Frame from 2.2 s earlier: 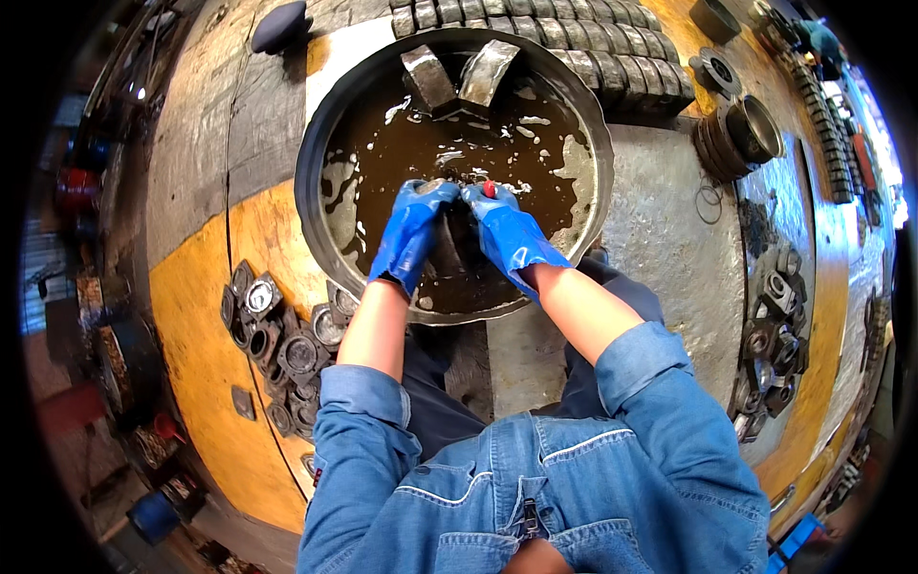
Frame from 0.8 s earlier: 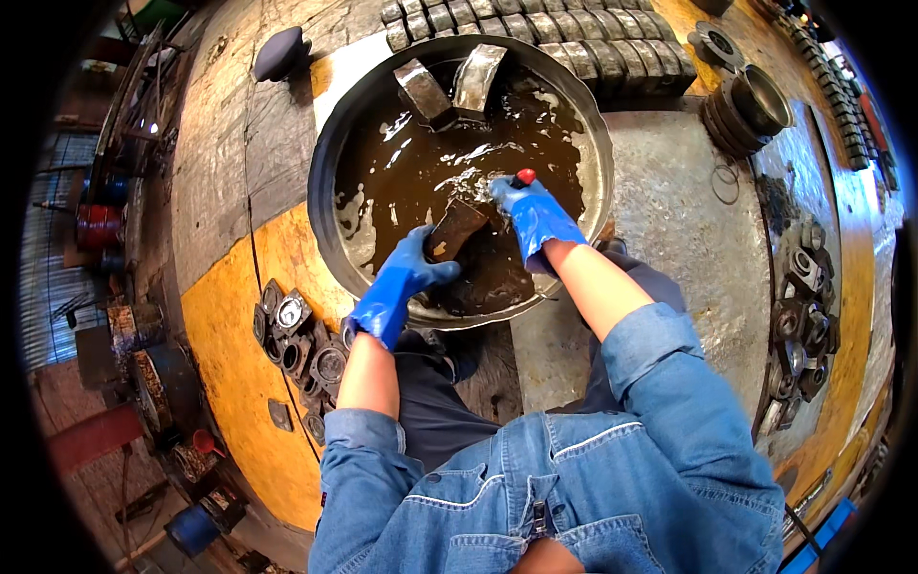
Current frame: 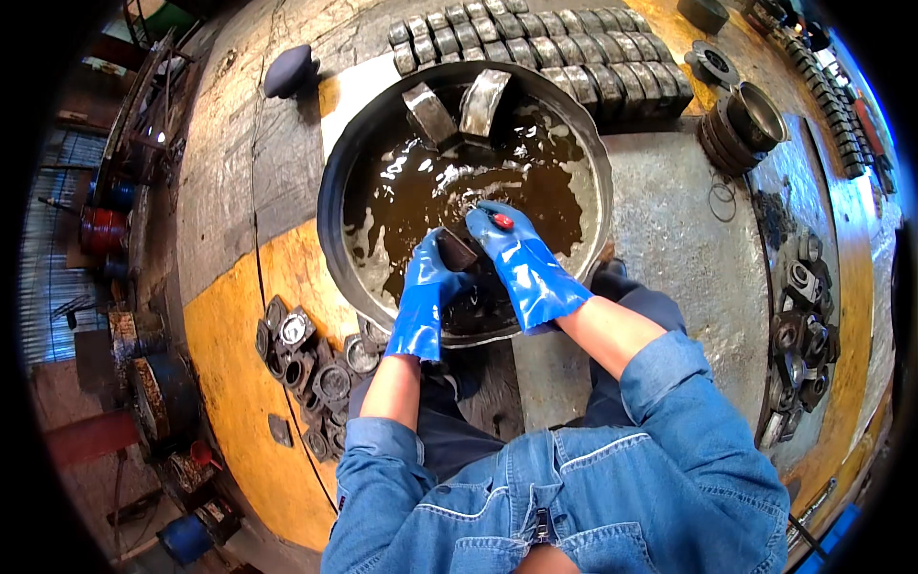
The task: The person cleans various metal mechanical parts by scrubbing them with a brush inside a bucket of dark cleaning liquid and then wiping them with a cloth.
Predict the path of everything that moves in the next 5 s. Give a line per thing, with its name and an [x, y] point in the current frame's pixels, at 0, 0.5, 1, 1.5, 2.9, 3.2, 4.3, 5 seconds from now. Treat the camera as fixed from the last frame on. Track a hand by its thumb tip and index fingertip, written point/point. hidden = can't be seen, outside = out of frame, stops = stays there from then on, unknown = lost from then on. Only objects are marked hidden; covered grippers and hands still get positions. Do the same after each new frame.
curved metal block with holes: [458, 250] [454, 254] [454, 251] [448, 253] [450, 252] [449, 254] [446, 265] [437, 267]
brush with red-tipped handle: [492, 218] [533, 209] [504, 197] [492, 207] [499, 202] [495, 208] [477, 211] [459, 230]
left hand: [477, 272]/[447, 238] [461, 287]/[430, 263] [457, 289]/[426, 264] [454, 289]/[425, 266] [459, 283]/[432, 253] [459, 285]/[432, 255] [454, 288]/[430, 263] [456, 290]/[429, 265]
right hand: [478, 216]/[476, 229] [516, 210]/[519, 221] [484, 207]/[494, 214] [477, 214]/[485, 209] [483, 210]/[491, 217] [487, 211]/[493, 214] [466, 227]/[477, 221] [458, 236]/[462, 233]

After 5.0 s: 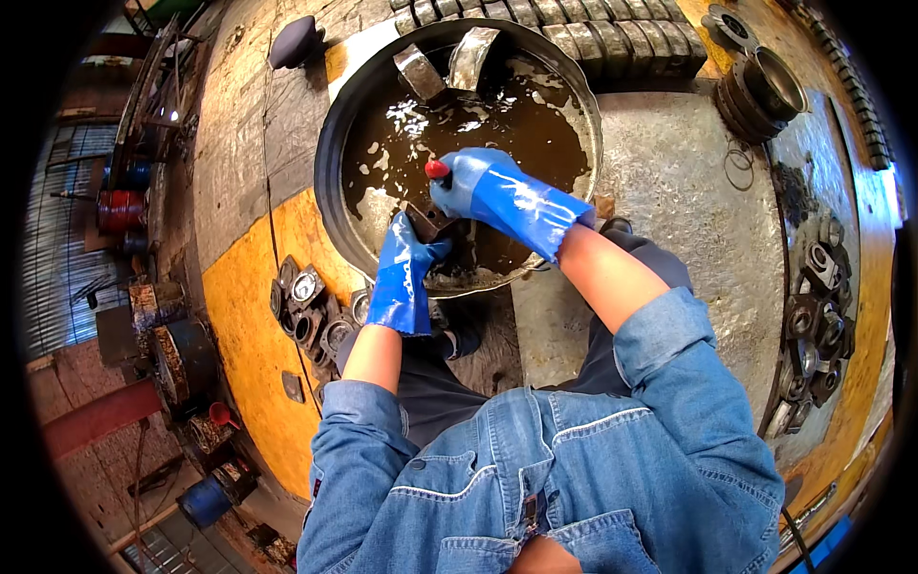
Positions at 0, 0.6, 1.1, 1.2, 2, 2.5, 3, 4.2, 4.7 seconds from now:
curved metal block with holes: [430, 222] [446, 210] [431, 221] [432, 224] [432, 219] [433, 212] [435, 209] [438, 210] [449, 201]
brush with red-tipped handle: [442, 184] [506, 166] [458, 179] [458, 181] [444, 159] [483, 160] [485, 135] [504, 154] [527, 144]
left hand: [448, 245]/[424, 220] [456, 236]/[428, 204] [448, 240]/[426, 214] [447, 241]/[425, 216] [447, 243]/[424, 216] [447, 244]/[421, 213] [449, 242]/[420, 210] [443, 242]/[418, 221] [456, 228]/[436, 210]
right hand: [440, 189]/[447, 187] [503, 166]/[513, 163] [440, 183]/[459, 191] [441, 185]/[461, 192] [437, 164]/[448, 165] [474, 180]/[481, 176] [466, 135]/[470, 160] [487, 152]/[497, 170] [512, 146]/[525, 144]

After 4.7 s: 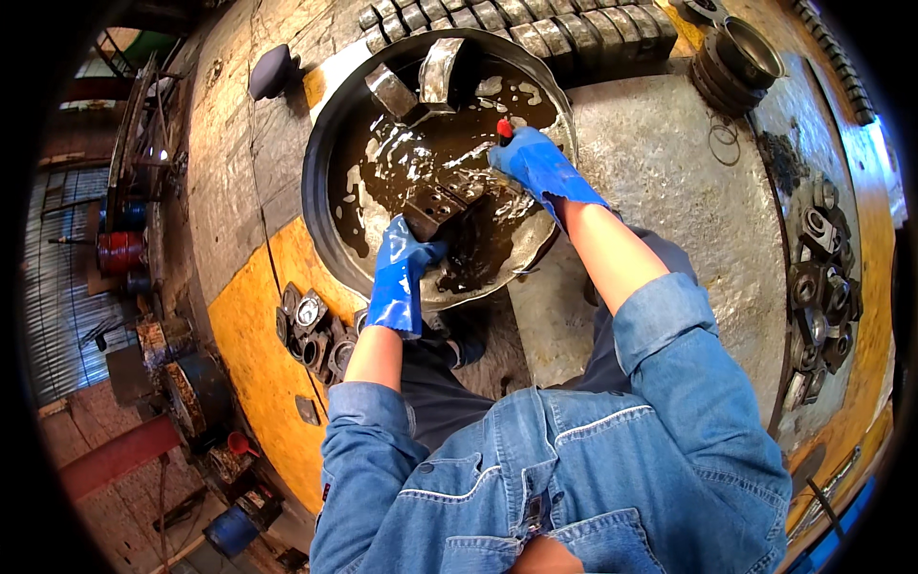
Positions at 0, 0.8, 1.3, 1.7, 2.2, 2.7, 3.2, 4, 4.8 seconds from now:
curved metal block with holes: [438, 212] [428, 212] [451, 233] [460, 243] [471, 242] [470, 265] [473, 262] [469, 269] [482, 254]
brush with red-tipped handle: [505, 148] [474, 128] stops
left hand: [446, 238]/[425, 223] [433, 223]/[436, 226] [427, 210]/[435, 196] [422, 214]/[432, 200] [434, 217]/[436, 192] [437, 244]/[423, 208] [438, 229]/[438, 196] [413, 247]/[424, 209] [424, 236]/[433, 201]
right hand: [491, 151]/[505, 148] [470, 258]/[468, 246] [445, 224]/[463, 228] [424, 231]/[459, 223] [424, 238]/[460, 228] [420, 254]/[461, 231] [418, 267]/[462, 226] [432, 246]/[461, 231] [449, 229]/[476, 215]

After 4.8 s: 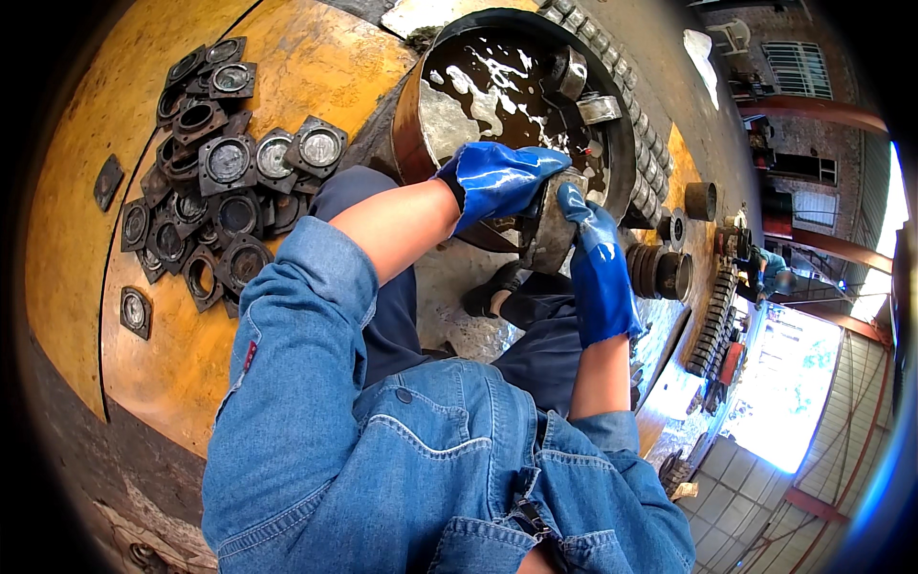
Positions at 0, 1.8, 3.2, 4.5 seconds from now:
curved metal block with holes: [554, 224] [545, 198] [512, 163] [512, 161]
left hand: [552, 176]/[564, 165] [532, 168]/[547, 160] [502, 116]/[513, 139] [491, 113]/[499, 135]
right hand: [569, 193]/[561, 199] [560, 181]/[551, 191] [522, 162]/[526, 166] [545, 171]/[539, 185]

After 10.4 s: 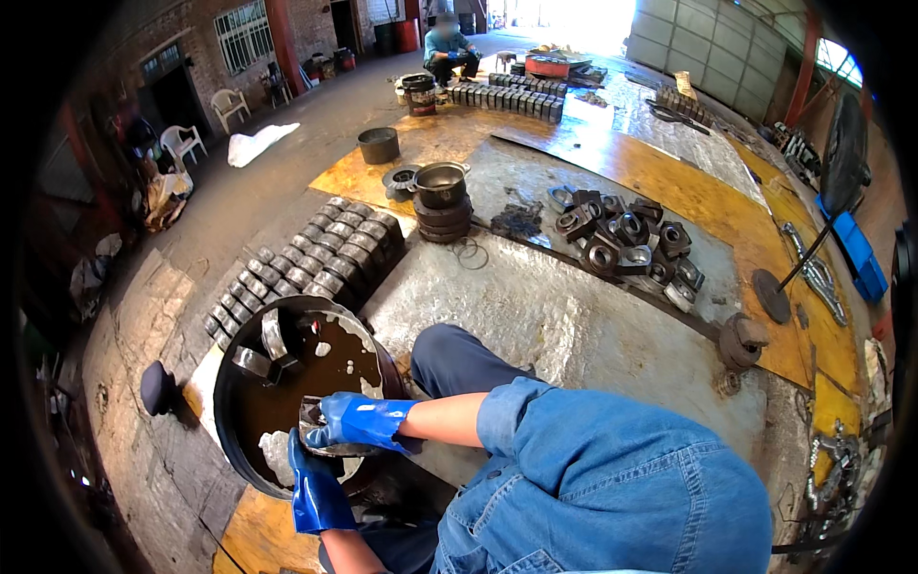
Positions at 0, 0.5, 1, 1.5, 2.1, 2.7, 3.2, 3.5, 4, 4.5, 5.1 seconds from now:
left hand: [288, 429]/[308, 418] [278, 439]/[290, 427] [275, 440]/[284, 428] [279, 433]/[300, 424] [285, 426]/[304, 414] [291, 422]/[314, 408] stops

